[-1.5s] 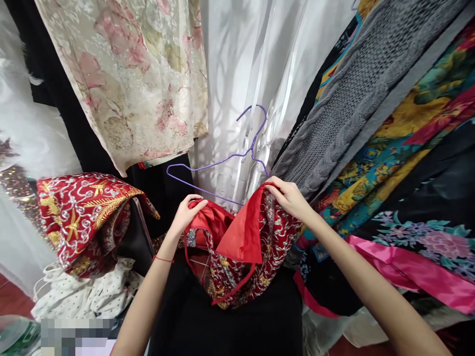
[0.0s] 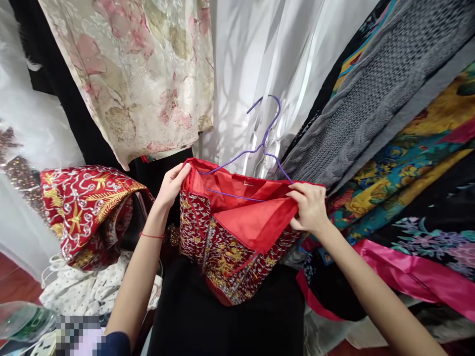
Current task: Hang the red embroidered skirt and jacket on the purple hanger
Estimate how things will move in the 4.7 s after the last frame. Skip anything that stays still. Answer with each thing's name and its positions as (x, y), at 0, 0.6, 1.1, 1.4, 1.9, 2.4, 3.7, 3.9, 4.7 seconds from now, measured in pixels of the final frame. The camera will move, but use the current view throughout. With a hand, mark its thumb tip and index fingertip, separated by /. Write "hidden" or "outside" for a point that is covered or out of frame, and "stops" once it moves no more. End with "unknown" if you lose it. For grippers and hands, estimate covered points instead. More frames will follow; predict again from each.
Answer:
red embroidered skirt: (237, 237) (238, 232) (239, 229) (243, 225) (249, 222) stops
left hand: (191, 167)/(193, 170) (205, 178)/(198, 162) (206, 169)/(202, 168) (207, 170)/(204, 168) (200, 203)/(197, 201) (221, 219)/(218, 220) (220, 204)/(220, 210) (221, 206)/(219, 211) (221, 202)/(221, 205)
right hand: (284, 208)/(282, 196) (228, 179)/(229, 182) (208, 166)/(222, 171) (209, 166)/(219, 162) (218, 161)/(221, 165) stops

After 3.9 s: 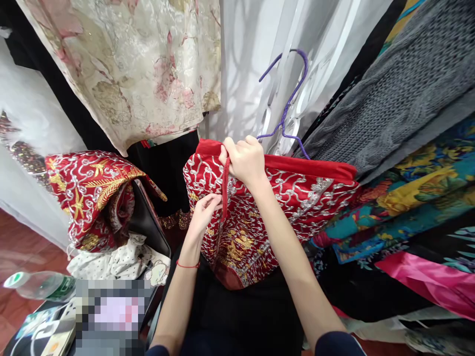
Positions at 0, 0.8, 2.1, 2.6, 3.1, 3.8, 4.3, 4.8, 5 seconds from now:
red embroidered skirt: (254, 213) (253, 215) (256, 217) (253, 217) (250, 221) (249, 222) (252, 222) stops
left hand: (223, 197)/(222, 201) (224, 192)/(224, 195) (229, 175)/(225, 182) (216, 179)/(218, 187) (218, 184)/(213, 181) (209, 182)/(217, 185) (212, 195)/(219, 204) (218, 201)/(217, 195) (210, 195)/(215, 195)
right hand: (222, 146)/(223, 152) (221, 145)/(224, 153) (221, 151)/(222, 154) (222, 173)/(212, 170) (224, 177)/(216, 179) (222, 197)/(208, 190) (214, 189)/(217, 190) (214, 191)/(220, 189) (212, 191)/(222, 189)

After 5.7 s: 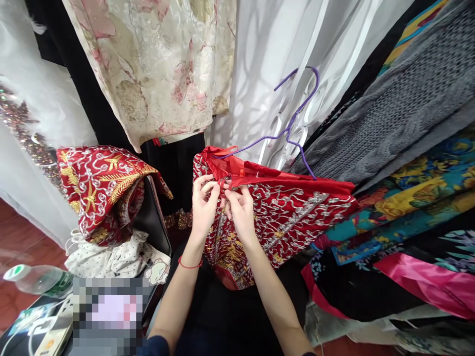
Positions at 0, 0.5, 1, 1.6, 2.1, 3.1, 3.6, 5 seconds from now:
red embroidered skirt: (263, 220) (266, 220) (265, 219) (269, 218) (267, 219) (267, 218) (259, 220) (251, 233)
left hand: (220, 185)/(212, 180) (222, 189)/(214, 181) (222, 189)/(211, 182) (206, 187)/(212, 198) (211, 191)/(211, 186) (230, 183)/(233, 184) (224, 174)/(225, 179) (106, 300)/(98, 317)
right hand: (226, 189)/(226, 186) (229, 192)/(223, 186) (227, 194)/(228, 194) (233, 190)/(230, 192) (231, 191)/(230, 192) (229, 171)/(227, 178) (245, 167)/(241, 172) (204, 186)/(210, 193)

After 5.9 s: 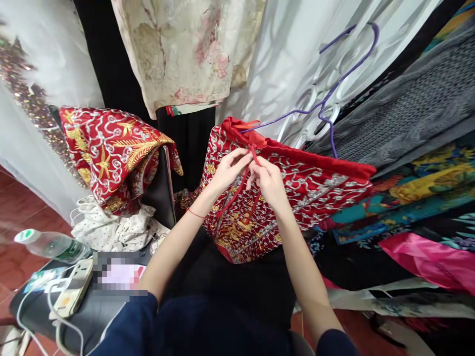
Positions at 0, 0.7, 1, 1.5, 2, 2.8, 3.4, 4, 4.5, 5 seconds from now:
left hand: (253, 154)/(252, 160) (237, 152)/(239, 160) (236, 136)/(231, 145) (256, 171)/(248, 169) (258, 170)/(249, 170) (238, 138)/(237, 140) (226, 135)/(226, 134) (230, 138)/(236, 135) (238, 132)/(233, 128) (234, 142)/(220, 137)
right hand: (251, 162)/(254, 175) (281, 131)/(266, 151) (248, 164)/(244, 162) (260, 162)/(249, 157) (255, 163)/(246, 160) (283, 147)/(277, 148) (282, 153)/(280, 152) (311, 157)/(311, 148) (326, 162)/(324, 163) (330, 167)/(332, 169)

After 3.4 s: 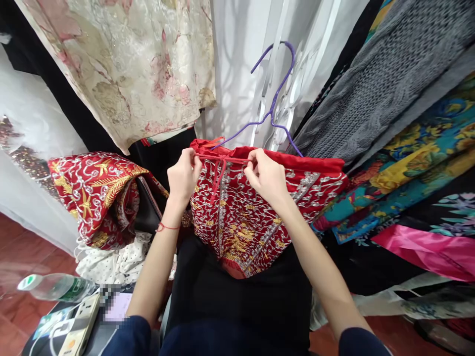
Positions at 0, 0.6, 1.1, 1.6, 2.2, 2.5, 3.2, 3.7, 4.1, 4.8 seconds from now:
red embroidered skirt: (252, 210) (254, 211) (252, 208) (250, 210) (252, 208) (253, 210) (254, 200) (246, 209) (246, 207) (261, 212)
left hand: (196, 157)/(196, 156) (199, 160)/(205, 156) (202, 154)/(200, 150) (202, 163)/(191, 160) (201, 148)/(201, 149) (205, 145)/(201, 144) (187, 121)/(188, 129) (195, 140)/(190, 156) (192, 141)/(193, 156) (139, 208)/(145, 204)
right hand: (249, 165)/(247, 165) (273, 166)/(273, 157) (291, 168)/(292, 168) (297, 172)/(302, 173) (332, 154)/(341, 169) (331, 177)/(350, 172) (359, 121)/(345, 133) (325, 155)/(317, 165) (327, 149)/(319, 154) (86, 200)/(89, 205)

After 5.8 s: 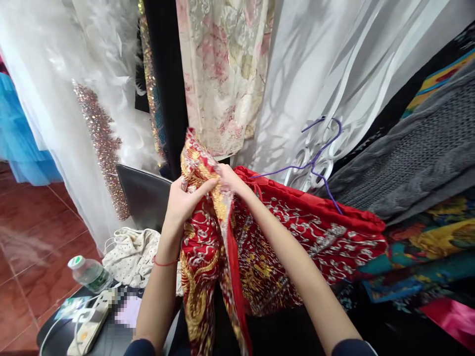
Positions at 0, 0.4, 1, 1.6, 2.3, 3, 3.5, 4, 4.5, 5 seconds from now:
red embroidered jacket: (208, 232) (194, 231) (214, 216) (229, 230) (244, 223) (225, 212) (226, 207) (282, 190) (292, 202) (284, 208)
purple wire hanger: (312, 165) (312, 165) (312, 165) (318, 167) (322, 164) (325, 165) (333, 164) stops
left hand: (204, 176)/(205, 176) (193, 175)/(189, 179) (216, 189)/(203, 204) (278, 172)/(264, 180) (320, 157)/(310, 172) (230, 195)/(221, 191) (251, 203)/(237, 182) (229, 180)/(227, 178) (252, 220)/(247, 223) (348, 222)/(335, 218)
right hand: (202, 175)/(201, 174) (204, 168)/(203, 165) (250, 164)/(254, 163) (334, 174)/(324, 176) (327, 201)/(314, 202) (348, 198)/(336, 204) (388, 198)/(380, 206) (395, 222)/(391, 230) (383, 267)/(372, 256) (423, 271)/(423, 298)

